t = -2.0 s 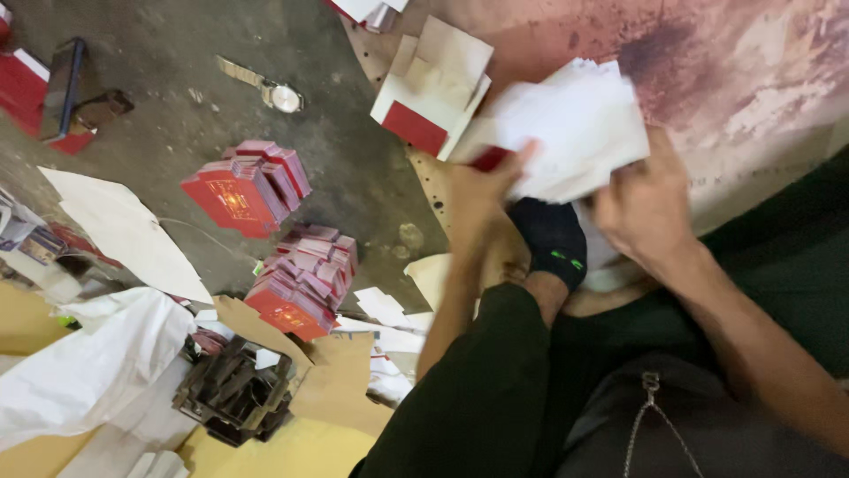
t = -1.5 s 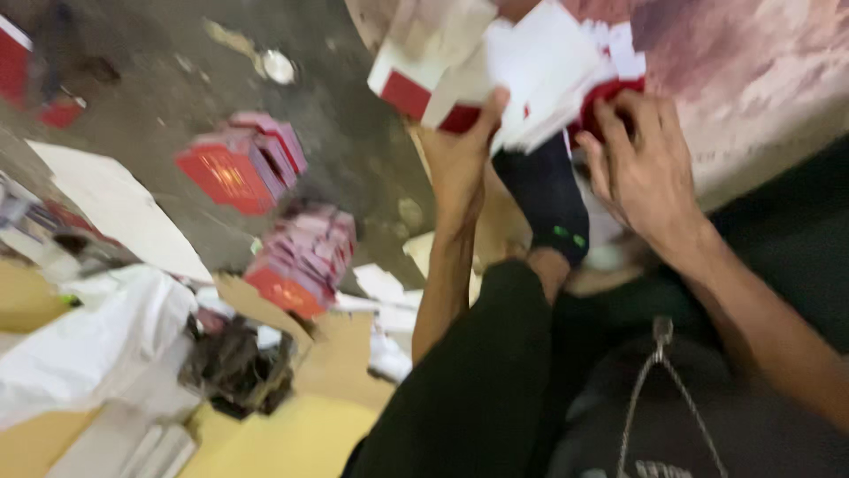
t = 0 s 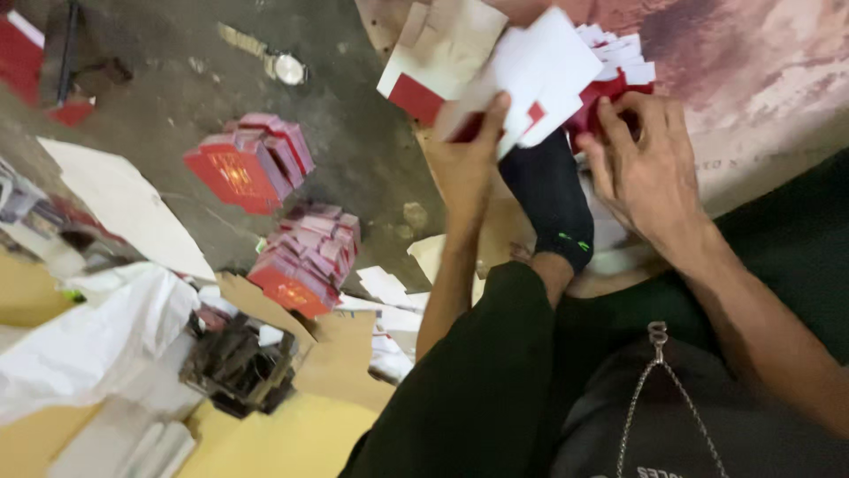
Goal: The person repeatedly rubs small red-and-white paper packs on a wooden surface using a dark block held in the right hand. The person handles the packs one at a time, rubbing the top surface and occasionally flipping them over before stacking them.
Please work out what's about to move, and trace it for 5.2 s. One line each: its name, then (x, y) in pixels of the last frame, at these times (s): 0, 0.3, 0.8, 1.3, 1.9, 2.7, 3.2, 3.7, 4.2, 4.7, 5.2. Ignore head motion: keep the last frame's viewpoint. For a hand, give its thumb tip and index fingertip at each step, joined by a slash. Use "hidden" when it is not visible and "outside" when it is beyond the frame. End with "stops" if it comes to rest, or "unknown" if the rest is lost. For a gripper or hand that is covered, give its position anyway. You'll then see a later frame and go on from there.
stack of folded red-and-white paper packs: (610, 82) (605, 89) (599, 87) (591, 107) (561, 98) (585, 84) (614, 138) (614, 138) (614, 138) (628, 112) (628, 118)
bunch of flat red-and-white paper blanks: (524, 86) (525, 95) (543, 117) hidden hidden hidden hidden hidden hidden hidden hidden
bunch of flat red-and-white paper blanks: (438, 56) (438, 56) (438, 56) (438, 56) (438, 56) (485, 133) (545, 127) (547, 131) (571, 125) (562, 111) (550, 114)
left hand: (523, 137)/(521, 123) (530, 125)/(524, 119) (536, 136)/(505, 113) (579, 127)/(543, 84) (584, 160)/(568, 99) (497, 146)/(487, 120) (538, 163)/(529, 124) (513, 169)/(515, 125) (537, 150)/(540, 145) (533, 144)/(527, 118) (532, 159)/(520, 131)
right hand: (596, 167)/(605, 130) (591, 163)/(601, 127) (594, 153)/(602, 115) (601, 142)/(605, 116) (574, 115)/(568, 73) (558, 135)/(561, 113) (578, 141)/(593, 130) (597, 203)/(629, 158) (630, 149)/(641, 117) (618, 151)/(634, 107) (631, 179)/(637, 150)

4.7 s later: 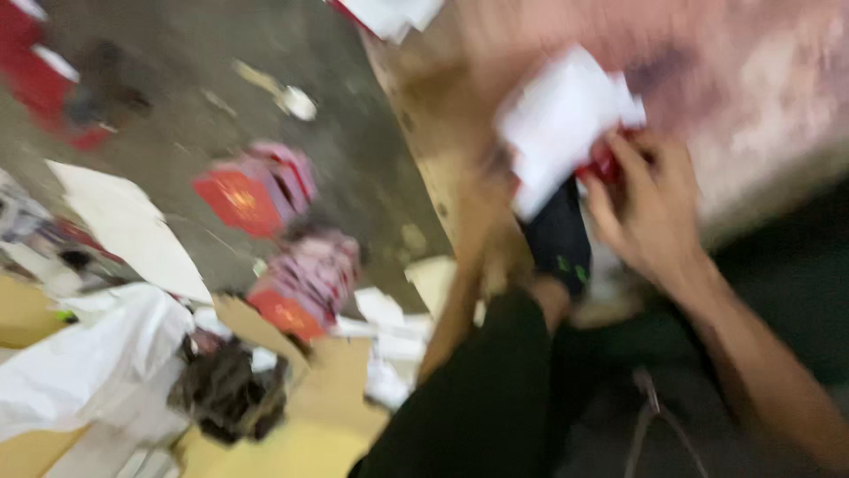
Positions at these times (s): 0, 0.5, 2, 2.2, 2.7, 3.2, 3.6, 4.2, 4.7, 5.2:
stack of folded red-and-white paper packs: (616, 130) (617, 137) (581, 98) (580, 97) (576, 95) (575, 118) (622, 130) (569, 108) (576, 86) (579, 82)
bunch of flat red-and-white paper blanks: (554, 130) (544, 132) (582, 162) (564, 141) (569, 148) (568, 165) (547, 120) (555, 155) (552, 141) (547, 127)
left hand: (529, 161)/(523, 139) (528, 176)/(517, 151) (547, 176)/(537, 148) (532, 177)/(527, 151) (530, 197)/(527, 193) (543, 186)/(532, 162) (552, 196)/(536, 184) (532, 208)/(535, 201) (527, 145)/(517, 126) (522, 162)/(505, 148)
right hand: (607, 168)/(621, 127) (622, 195)/(626, 168) (612, 194)/(629, 178) (610, 201)/(627, 166) (606, 186)/(628, 150) (595, 202)/(623, 171) (604, 200)/(620, 165) (584, 203)/(601, 160) (576, 173)/(598, 141) (575, 165)/(593, 135)

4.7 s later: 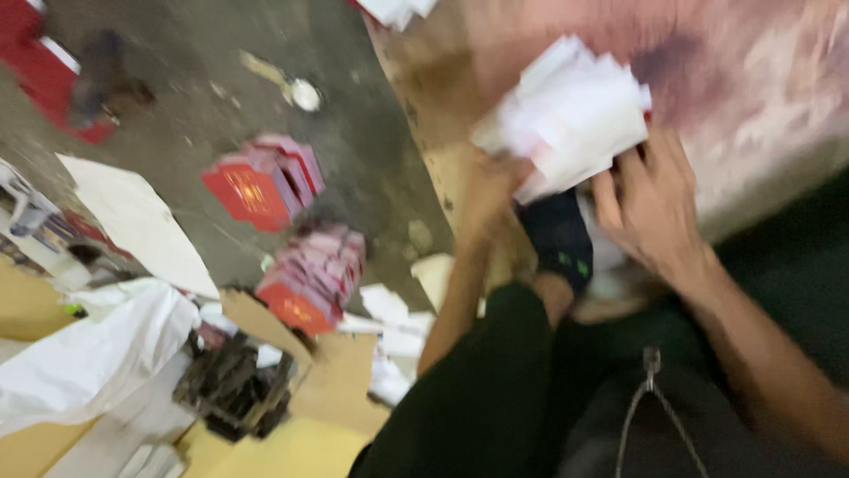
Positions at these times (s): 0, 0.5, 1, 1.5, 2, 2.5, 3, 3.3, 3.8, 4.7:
stack of folded red-and-white paper packs: (590, 77) (595, 72) (599, 72) (619, 122) (641, 97) (616, 97) (623, 110) (621, 117) (620, 118) (598, 100)
bunch of flat red-and-white paper blanks: (564, 133) (559, 118) (566, 128) (559, 157) (558, 121) (505, 121) (552, 118) (543, 112) (549, 118) (568, 161)
left hand: (539, 136)/(528, 116) (532, 154)/(516, 139) (537, 156)/(520, 146) (542, 175)/(532, 174) (522, 156)/(506, 151) (502, 134)/(501, 121) (547, 129)/(531, 119) (536, 132)/(525, 117) (550, 144)/(538, 129) (536, 153)/(528, 156)
right hand: (587, 166)/(611, 134) (586, 157)/(605, 127) (588, 158)/(607, 119) (586, 186)/(604, 151) (603, 206)/(616, 174) (598, 184)/(621, 155) (605, 171)/(617, 135) (604, 173)/(609, 142) (603, 178)/(613, 145) (624, 146)/(637, 134)

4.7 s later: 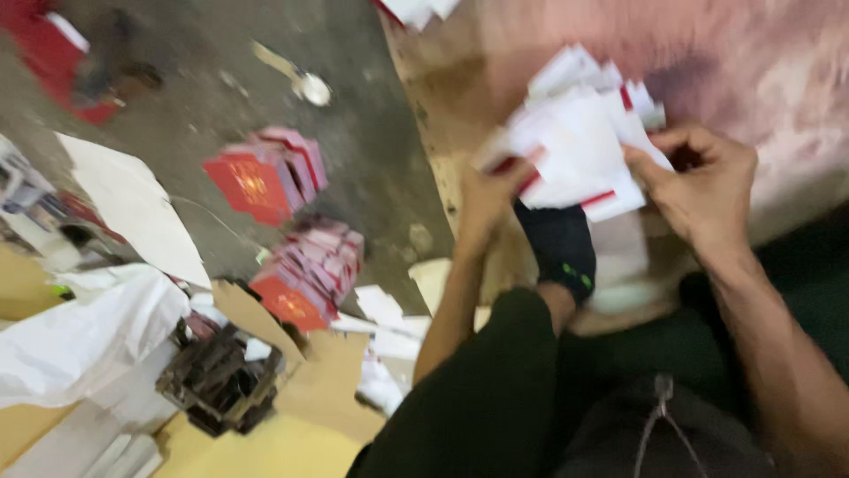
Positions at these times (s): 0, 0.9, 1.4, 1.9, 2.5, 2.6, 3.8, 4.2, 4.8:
stack of folded red-and-white paper packs: (597, 90) (617, 97) (612, 108) (586, 97) (604, 86) (591, 100) (588, 107) (589, 85) (611, 102)
bunch of flat red-and-white paper blanks: (564, 153) (516, 100) (542, 114) (570, 139) (559, 144) (570, 148) hidden hidden hidden
left hand: (531, 145)/(522, 148) (541, 118)/(533, 103) (532, 147)/(521, 138) (553, 137)/(543, 131) (555, 120)/(543, 117) (545, 137)/(533, 131) (577, 127)/(580, 85) (600, 158)/(596, 100) (593, 172)/(596, 64)
right hand: (622, 138)/(635, 126) (613, 159)/(626, 125) (593, 180)/(601, 154) (602, 151)/(609, 124) (623, 122)/(620, 116) (614, 143)/(621, 129) (609, 165)/(611, 115) (595, 39)/(596, 9) (629, 169)/(649, 135)

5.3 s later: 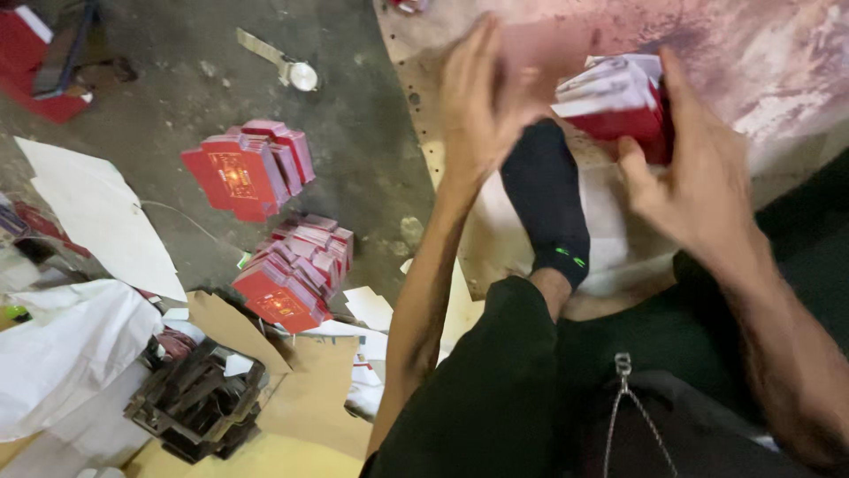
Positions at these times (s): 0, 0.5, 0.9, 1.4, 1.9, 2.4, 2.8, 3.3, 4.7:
stack of folded red-and-white paper packs: (614, 106) (567, 144) (601, 155) (604, 123) (628, 100) (635, 126) (598, 136) (564, 138) (570, 147)
left hand: (524, 75)/(499, 34) (561, 149)/(567, 143) (593, 167)/(593, 135) (632, 174)/(607, 73) (646, 166)/(610, 58) (597, 132)/(600, 115) (570, 160)/(557, 123) (567, 165)/(547, 99) (542, 149)/(549, 136)
right hand: (619, 141)/(659, 51) (600, 141)/(592, 112) (666, 89)/(672, 54) (687, 169)/(665, 38) (649, 182)/(691, 76) (665, 106)/(657, 73) (683, 87)/(672, 67) (642, 162)/(659, 48) (578, 193)/(564, 144)

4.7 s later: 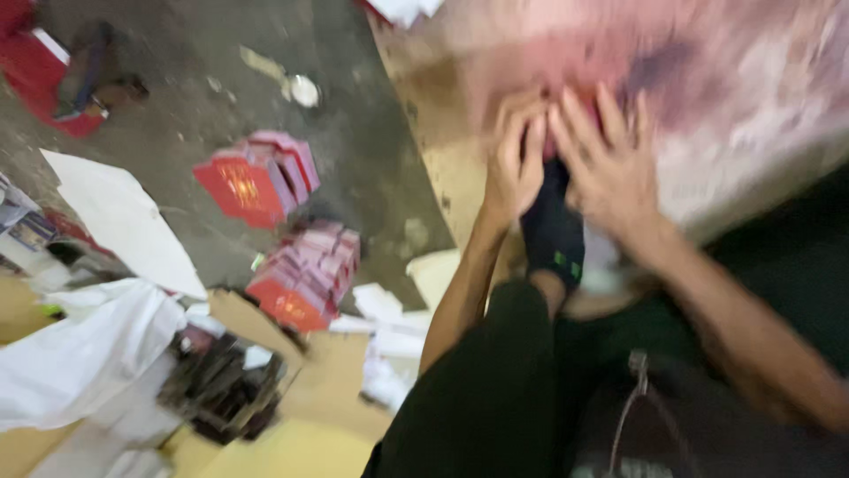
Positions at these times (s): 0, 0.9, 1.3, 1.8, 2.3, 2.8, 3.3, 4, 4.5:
stack of folded red-and-white paper packs: (564, 119) (564, 105) (562, 97) (548, 97) (587, 107) (556, 142) (564, 128) (598, 0) outside
left hand: (535, 123)/(542, 109) (563, 134)/(546, 98) (554, 136)/(550, 101) (545, 111)/(544, 74) (555, 129)/(558, 95) (558, 129)/(559, 91) (563, 132)/(570, 100) (528, 60)/(544, 7) (516, 65)/(543, 11)
right hand: (575, 167)/(556, 118) (579, 123)/(596, 66) (591, 125)/(579, 81) (589, 107)/(581, 55) (586, 111)/(590, 65) (592, 116)/(572, 81) (586, 135)/(590, 80) (599, 64)/(593, 3) outside

